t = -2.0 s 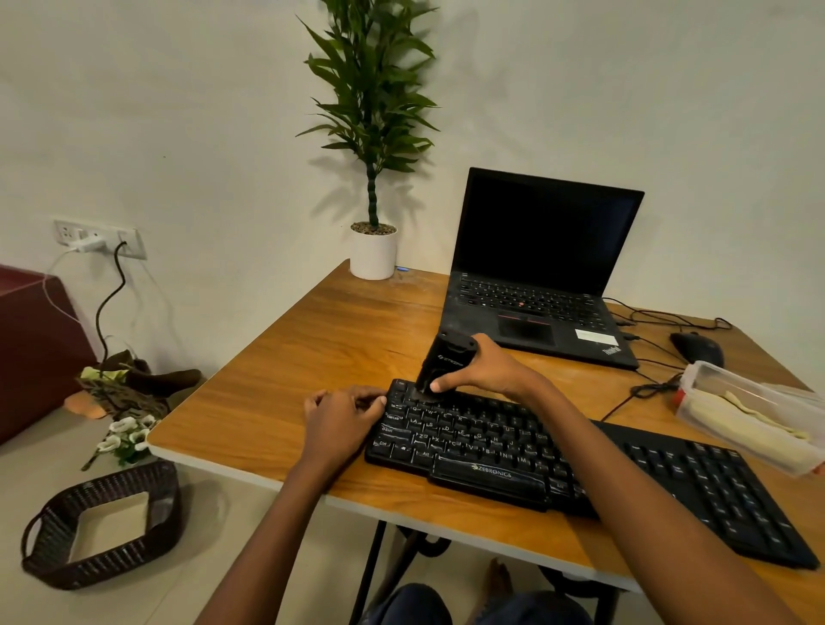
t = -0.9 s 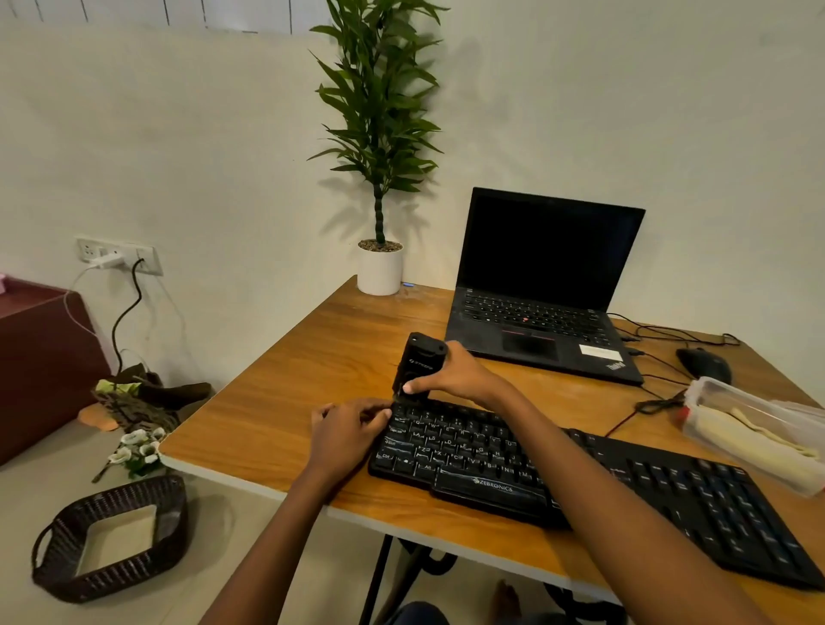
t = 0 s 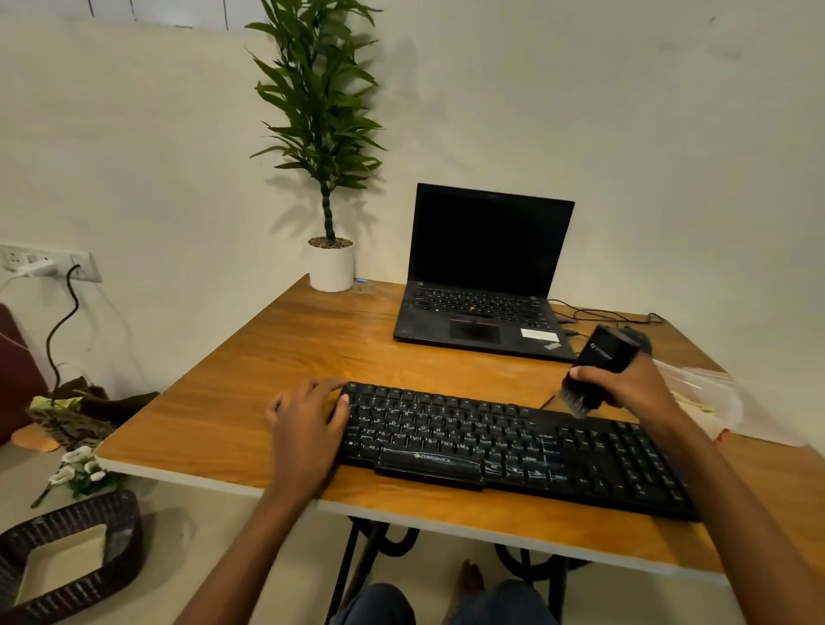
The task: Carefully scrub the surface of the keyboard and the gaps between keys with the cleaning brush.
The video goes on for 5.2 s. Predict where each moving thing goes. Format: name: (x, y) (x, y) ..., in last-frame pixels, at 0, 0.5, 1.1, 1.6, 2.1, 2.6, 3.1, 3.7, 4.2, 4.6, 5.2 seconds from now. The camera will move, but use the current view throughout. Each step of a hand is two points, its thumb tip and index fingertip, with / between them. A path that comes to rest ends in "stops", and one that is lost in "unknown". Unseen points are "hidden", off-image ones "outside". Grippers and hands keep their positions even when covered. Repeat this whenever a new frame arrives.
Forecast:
black cleaning brush: (598, 367) (580, 401) (590, 392) (589, 393) (566, 409) (564, 403) (566, 401) (557, 406) (563, 409) (558, 400) (586, 428)
left hand: (343, 393)/(344, 376) (539, 488)/(496, 440) (539, 488)/(497, 444) (536, 486)/(497, 445) (535, 488)/(500, 452) (535, 487)/(503, 456) stops
right hand: (570, 370)/(584, 349) (556, 389)/(570, 391) (571, 374)/(579, 379) (566, 379)/(571, 378) (537, 402)/(552, 399) (534, 400)/(551, 392) (536, 404)/(551, 390) (535, 409)/(539, 402) (534, 404)/(550, 398) (532, 396)/(549, 387) (565, 418)/(573, 422)

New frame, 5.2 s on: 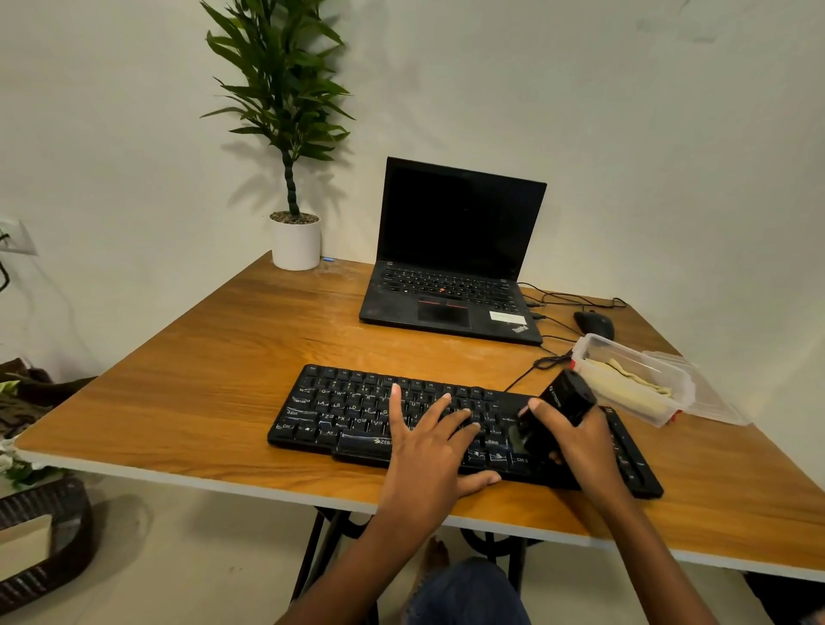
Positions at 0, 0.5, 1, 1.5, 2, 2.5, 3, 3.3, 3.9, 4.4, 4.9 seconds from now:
black cleaning brush: (552, 410) (548, 406) (556, 423) (548, 400) (533, 405) (531, 407) (509, 401) (508, 408) (516, 404) (527, 393) (523, 433)
right hand: (532, 401)/(540, 405) (520, 401)/(532, 405) (526, 414)/(536, 418) (538, 420)/(536, 393) (527, 429)/(522, 409) (527, 428)/(520, 409) (504, 421)/(503, 400) (504, 420)/(501, 401) (518, 426)/(508, 401) (509, 409)/(517, 389) (497, 426)/(513, 429)

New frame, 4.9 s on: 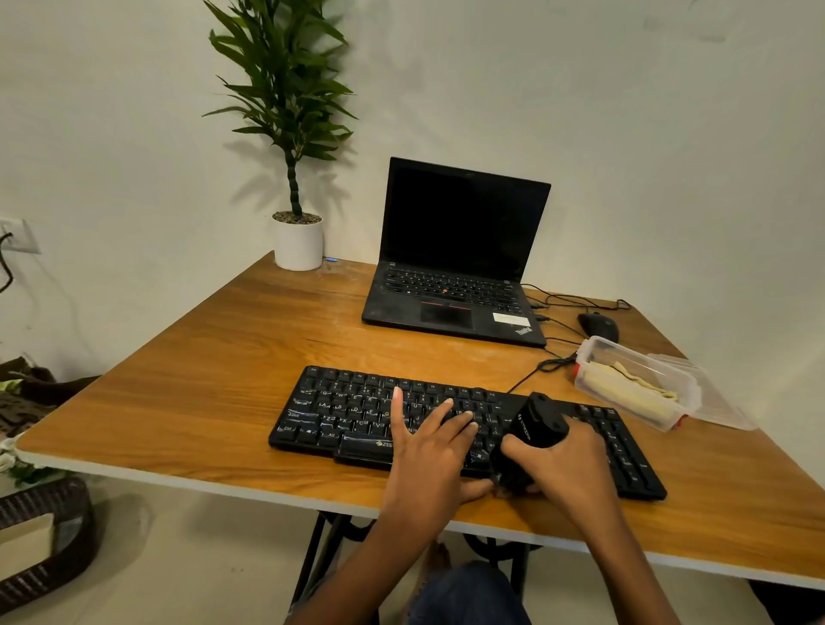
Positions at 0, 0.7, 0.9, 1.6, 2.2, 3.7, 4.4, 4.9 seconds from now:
black cleaning brush: (528, 438) (527, 429) (550, 380) (521, 390) (516, 384) (503, 382) (507, 393) (501, 392)
left hand: (496, 484)/(469, 435) (502, 474)/(472, 441) (502, 472)/(471, 440) (504, 475)/(472, 441) (503, 475)/(471, 442) (471, 470)/(427, 428) stops
right hand: (502, 430)/(518, 434) (502, 424)/(518, 422) (529, 379)/(545, 379) (494, 389)/(515, 389) (497, 386)/(513, 382) (477, 379)/(496, 376) (482, 389)/(495, 394) (479, 389)/(492, 394)

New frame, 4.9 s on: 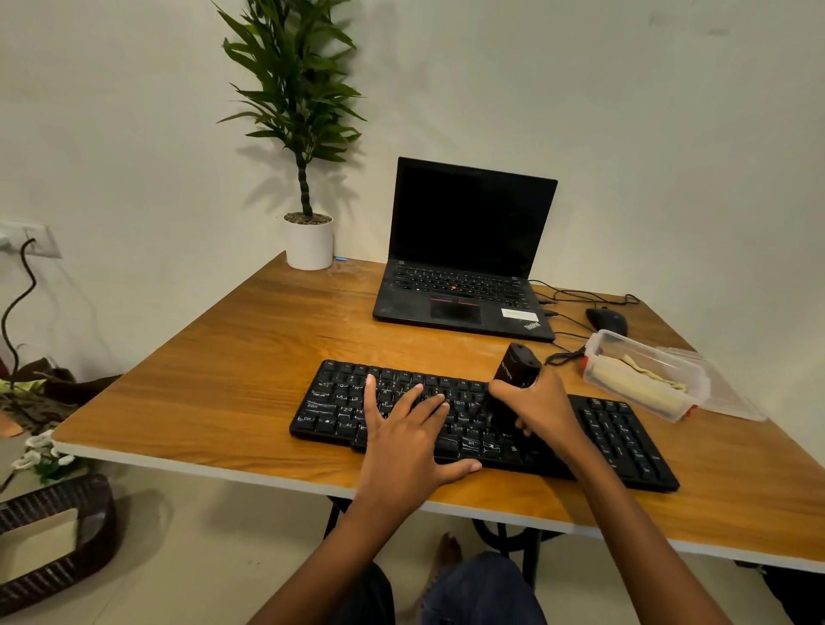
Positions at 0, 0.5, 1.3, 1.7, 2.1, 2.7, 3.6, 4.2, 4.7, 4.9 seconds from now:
black cleaning brush: (511, 384) (509, 385) (513, 400) (518, 417) (517, 375) (495, 386) (486, 367) (486, 376) (496, 378) (484, 370)
left hand: (482, 458)/(440, 420) (481, 457)/(441, 419) (482, 458)/(440, 420) (482, 459)/(441, 421) (482, 457)/(440, 419) (482, 457)/(442, 419) (480, 456)/(441, 416) (481, 456)/(439, 417) (426, 451)/(397, 403) (401, 444)/(369, 394)
right hand: (489, 381)/(501, 386) (488, 381)/(501, 386) (487, 396)/(502, 407) (492, 406)/(507, 418) (498, 368)/(509, 373) (472, 390)/(483, 383) (468, 366)/(482, 361) (462, 376)/(474, 375) (476, 376)/(488, 376) (464, 367)/(476, 368)

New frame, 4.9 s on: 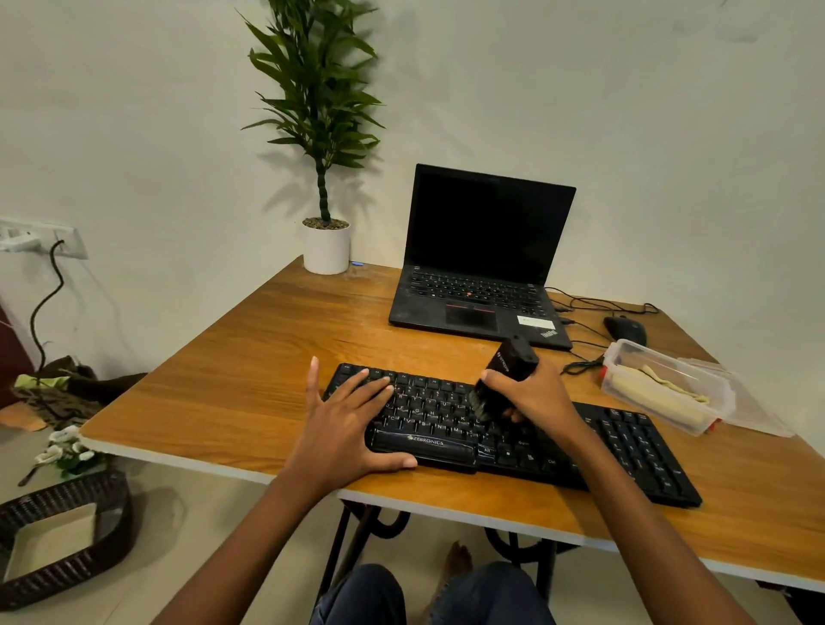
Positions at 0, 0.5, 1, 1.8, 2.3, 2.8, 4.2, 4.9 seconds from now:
black cleaning brush: (503, 378) (499, 377) (498, 384) (513, 419) (519, 422) (509, 420) (480, 382) (497, 399)
left hand: (419, 450)/(386, 398) (419, 449)/(385, 385) (417, 461)/(384, 370) (416, 460)/(383, 363) (419, 460)/(383, 363) (418, 459)/(382, 363) (417, 461)/(380, 359) (418, 463)/(378, 354)
right hand: (483, 374)/(496, 375) (478, 376)/(493, 376) (476, 380)/(487, 383) (490, 414)/(503, 426) (499, 412)/(511, 420) (490, 405)/(502, 418) (458, 370)/(478, 379) (474, 387)/(490, 393)

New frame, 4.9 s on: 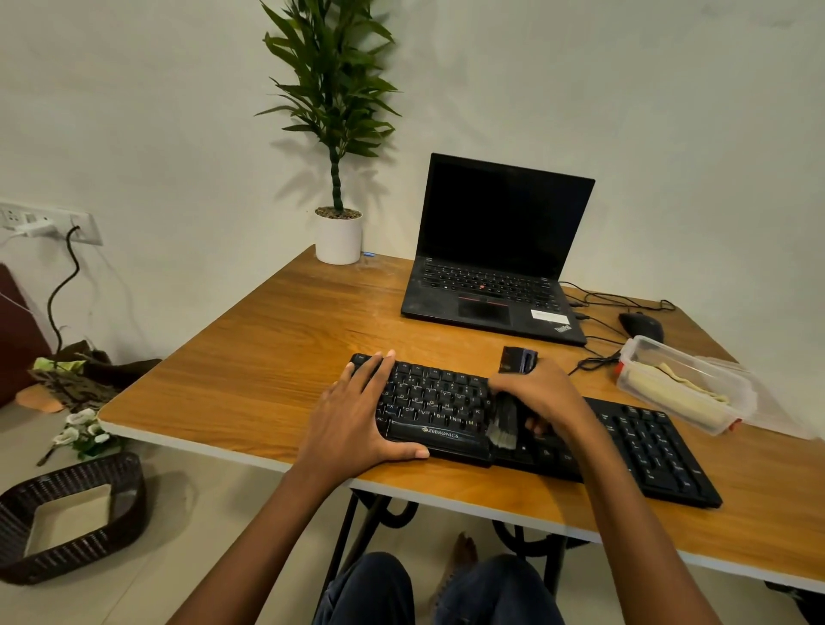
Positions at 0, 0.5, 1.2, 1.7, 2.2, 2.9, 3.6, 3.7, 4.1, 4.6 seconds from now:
black cleaning brush: (511, 393) (510, 348) (503, 384) (530, 394) (515, 383) (498, 409) (458, 395) (410, 389) (403, 387) (462, 395)
left hand: (432, 455)/(391, 346) (433, 453)/(389, 343) (432, 453)/(389, 341) (433, 454)/(388, 339) (434, 454)/(388, 339) (400, 451)/(356, 336) (398, 447)/(342, 331) stops
right hand: (488, 381)/(504, 386) (491, 344)/(501, 350) (482, 374)/(493, 382) (507, 389)/(517, 401) (489, 380)/(502, 389) (470, 417)/(482, 408) (443, 417)/(440, 391) (399, 412)/(397, 386) (393, 408)/(391, 389) (463, 416)/(456, 404)

